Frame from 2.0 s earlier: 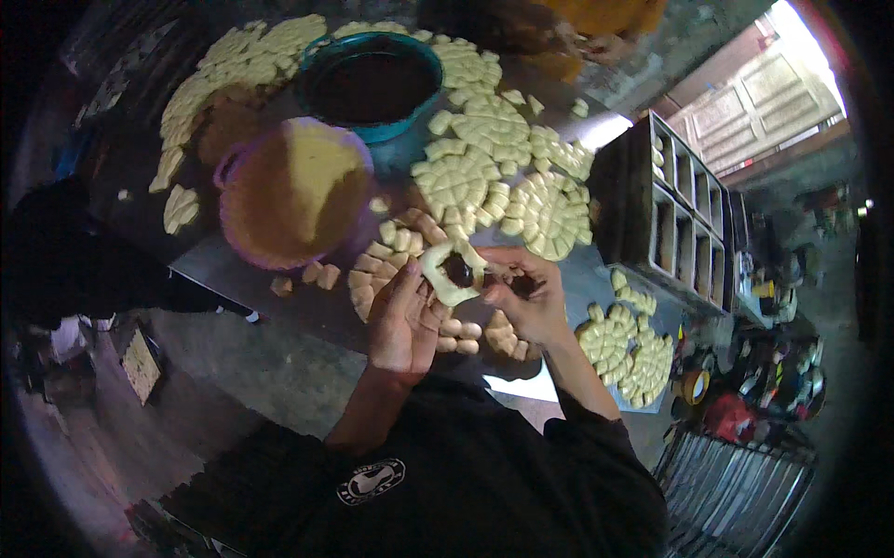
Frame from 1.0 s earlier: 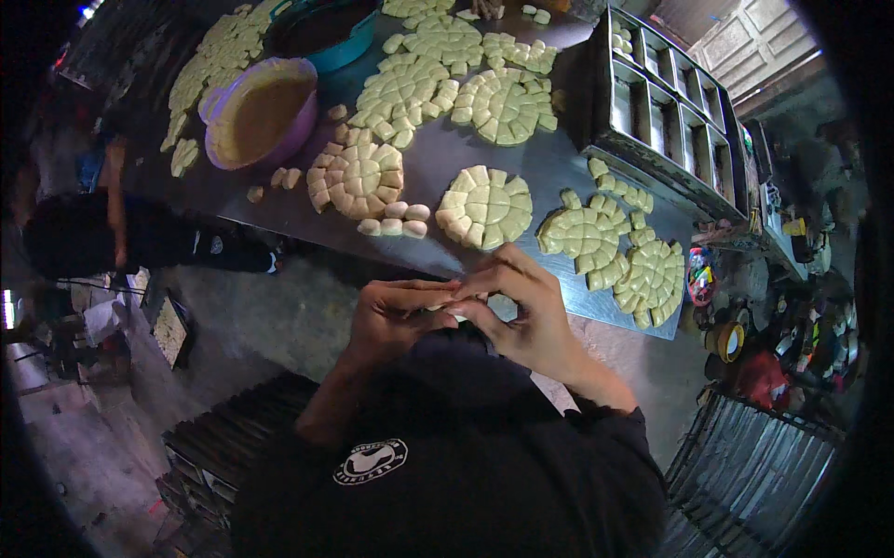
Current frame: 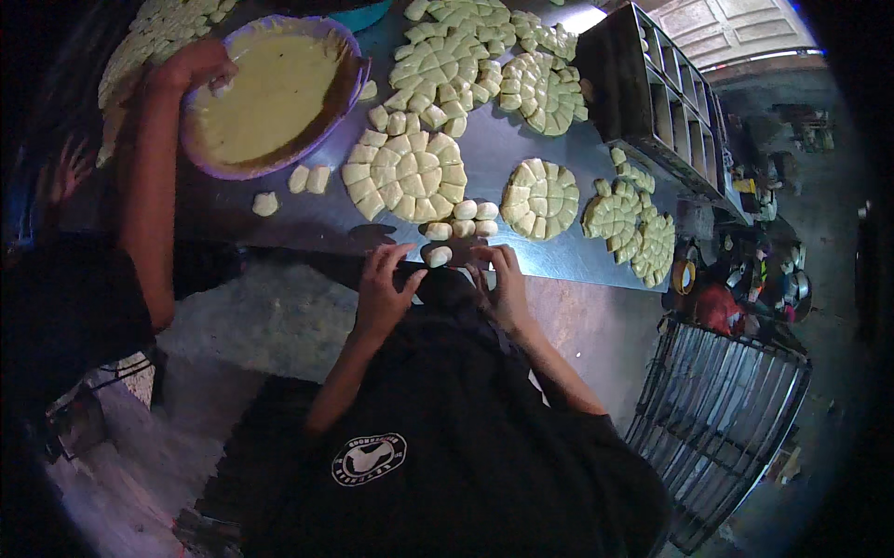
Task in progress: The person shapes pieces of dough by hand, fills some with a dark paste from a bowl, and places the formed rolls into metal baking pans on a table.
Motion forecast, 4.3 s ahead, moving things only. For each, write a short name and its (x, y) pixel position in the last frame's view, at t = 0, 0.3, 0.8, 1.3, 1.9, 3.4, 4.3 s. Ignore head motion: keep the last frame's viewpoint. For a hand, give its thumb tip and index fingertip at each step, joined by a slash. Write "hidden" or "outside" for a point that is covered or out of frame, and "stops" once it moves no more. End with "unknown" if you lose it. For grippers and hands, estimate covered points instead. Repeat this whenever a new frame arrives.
bunch of shaped dough rolls: (465, 220) (456, 232) (581, 202) (675, 183) (702, 152) (701, 167) (704, 165)
left hand: (422, 273)/(412, 244) (443, 263)/(438, 226) (414, 237)/(416, 214) (695, 145)/(679, 127) (665, 153)/(658, 138) (594, 194)/(588, 180) (582, 198)/(576, 184)
right hand: (471, 268)/(478, 248) (462, 252)/(457, 223) (442, 234)/(426, 224) (672, 180)/(653, 172) (690, 160)/(692, 153) (692, 153)/(693, 146) (687, 143)/(683, 130)

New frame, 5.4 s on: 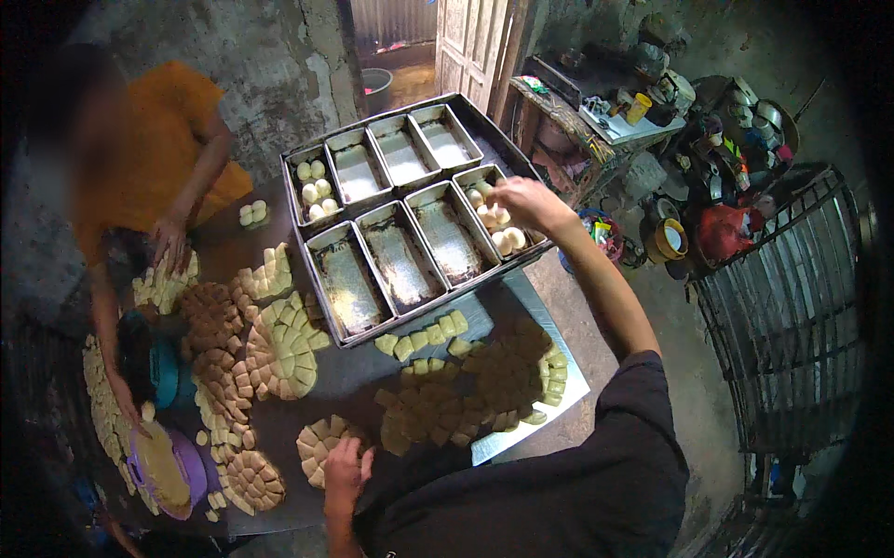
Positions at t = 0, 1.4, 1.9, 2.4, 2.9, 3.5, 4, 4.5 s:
bunch of shaped dough rolls: (496, 223) hidden hidden (481, 236) stops
dough roll with yellow filling: hidden hidden (278, 402) (287, 493) outside (193, 489) (190, 500) (210, 520)
left hand: (369, 450)/(360, 438) (285, 505)/(287, 506) (305, 515)/(296, 497) (279, 503)/(278, 489) outside (236, 514)/(240, 504) (204, 521)/(205, 510) (196, 525)/(198, 505)
right hand: (504, 209)/(492, 209) (271, 447)/(257, 430) (287, 415)/(284, 393) (286, 506)/(277, 489) outside/(223, 516) (195, 490)/(181, 489) (179, 496)/(179, 491) (213, 528)/(198, 513)

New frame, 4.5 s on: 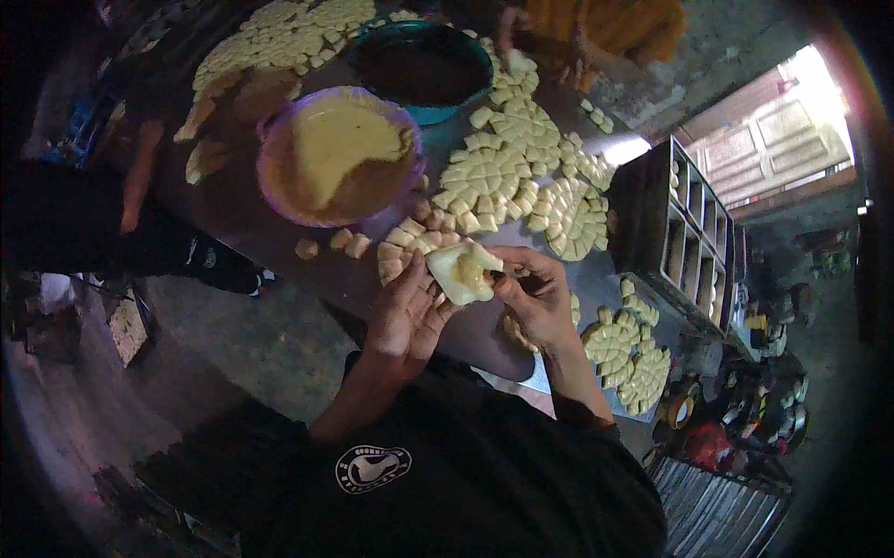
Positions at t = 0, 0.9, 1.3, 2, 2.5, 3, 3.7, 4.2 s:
dough roll with yellow filling: (462, 272) (539, 373) (435, 401) (467, 337) (464, 330) stops
dough roll with yellow filling: hidden hidden hidden hidden (535, 206) (519, 301) (415, 318) (333, 219)
left hand: (419, 258)/(445, 241) (535, 364)/(539, 350) (433, 384)/(437, 374) (450, 327)/(452, 297) (423, 352)/(425, 313) (494, 319)/(494, 302) (437, 335)/(435, 290) (345, 271)/(352, 266)
right hand: (485, 287)/(482, 255) (554, 385)/(557, 378) (442, 422)/(437, 386) (475, 345)/(482, 334) (528, 225)/(525, 209) (526, 302)/(528, 286) (425, 305)/(430, 248) (331, 219)/(321, 201)

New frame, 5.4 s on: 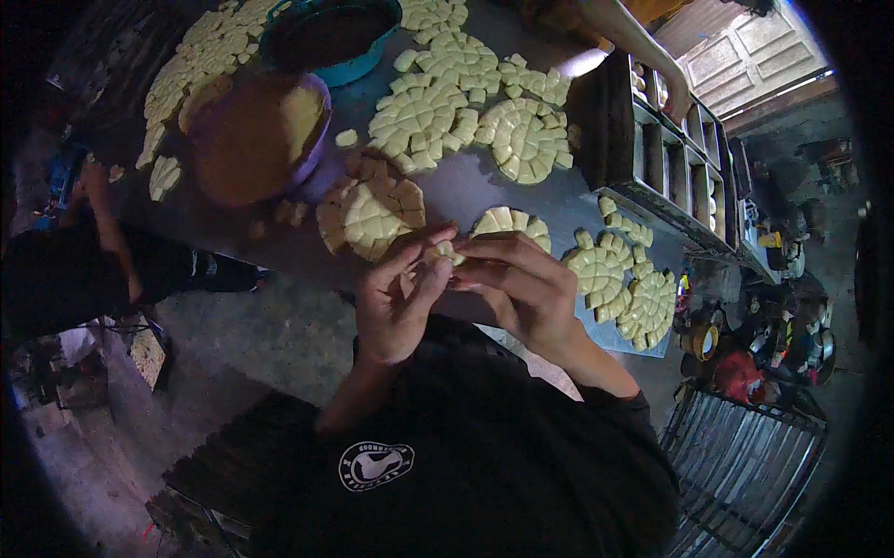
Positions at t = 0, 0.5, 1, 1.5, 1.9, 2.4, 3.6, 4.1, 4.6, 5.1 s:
dough roll with yellow filling: (443, 255) (474, 307) (388, 244) (414, 280) hidden hidden (416, 283) stops
dough roll with yellow filling: hidden hidden hidden hidden hidden (487, 127) (253, 197) (273, 174) (375, 215) (506, 283)
left hand: (440, 261)/(443, 233) (483, 302)/(490, 279) (376, 235)/(409, 235) (391, 253)/(392, 237) (425, 281)/(434, 265) (433, 272)/(432, 252) (258, 219)/(254, 195) (262, 232)/(278, 219) (344, 228)/(366, 201) (486, 263)/(501, 248)
right hand: (467, 291)/(462, 271) (497, 310)/(497, 300) (390, 282)/(393, 206) (435, 276)/(438, 260) (470, 214)/(471, 212) (481, 145)/(480, 135) (256, 186)/(251, 163) (273, 181)/(269, 169) (391, 244)/(382, 201) (513, 317)/(515, 290)

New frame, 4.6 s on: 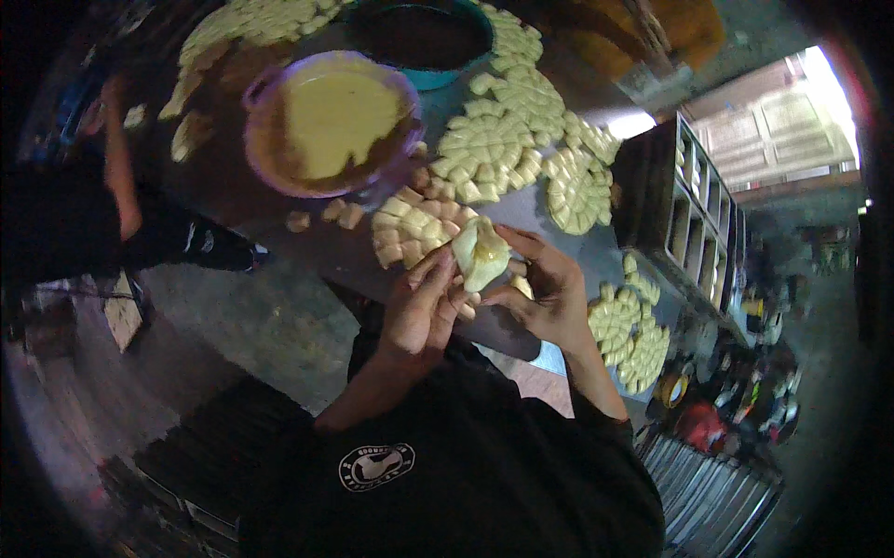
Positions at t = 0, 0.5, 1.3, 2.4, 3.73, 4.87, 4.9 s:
dough roll with yellow filling: (479, 252) (584, 336) (535, 303) (481, 320) stops
dough roll with dark filling: hidden hidden hidden (561, 205) (498, 202) (393, 50) (387, 55)
left hand: (447, 259)/(464, 233) (566, 315)/(577, 303) (515, 283)/(530, 277) (470, 286)/(470, 272) (481, 264)/(491, 191) (318, 142)/(335, 133) (321, 143)/(342, 133)
right hand: (491, 284)/(494, 243) (579, 363)/(590, 343) (518, 326)/(547, 271) (536, 223)/(535, 211) (473, 212)/(480, 169) (409, 58)/(408, 50) (405, 72)/(407, 57)

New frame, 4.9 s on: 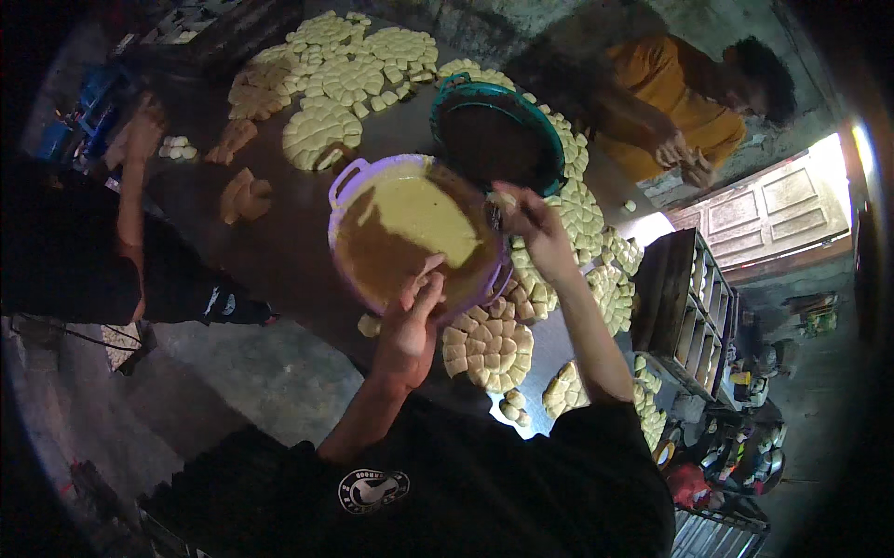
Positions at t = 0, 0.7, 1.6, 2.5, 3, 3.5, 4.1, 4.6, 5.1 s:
dough roll with dark filling: (500, 202) (619, 430) (599, 470) (526, 408) stops
dough roll with dark filling: hidden hidden hidden hidden (610, 373) (614, 426) (533, 394) (486, 176) (511, 235)
left hand: (429, 282)/(439, 266) (595, 429)/(599, 407) (569, 440)/(577, 431) (492, 426)/(489, 406) (514, 419)/(518, 403) (603, 428)/(609, 414) (546, 426)/(555, 377) (482, 285)/(479, 272) (470, 243)/(495, 237)
right hand: (502, 212)/(499, 189) (595, 436)/(607, 426) (581, 481)/(605, 455) (519, 413)/(525, 402) (607, 373)/(611, 371) (613, 435)/(621, 417) (541, 384)/(550, 328) (481, 179)/(477, 165) (526, 225)/(519, 201)

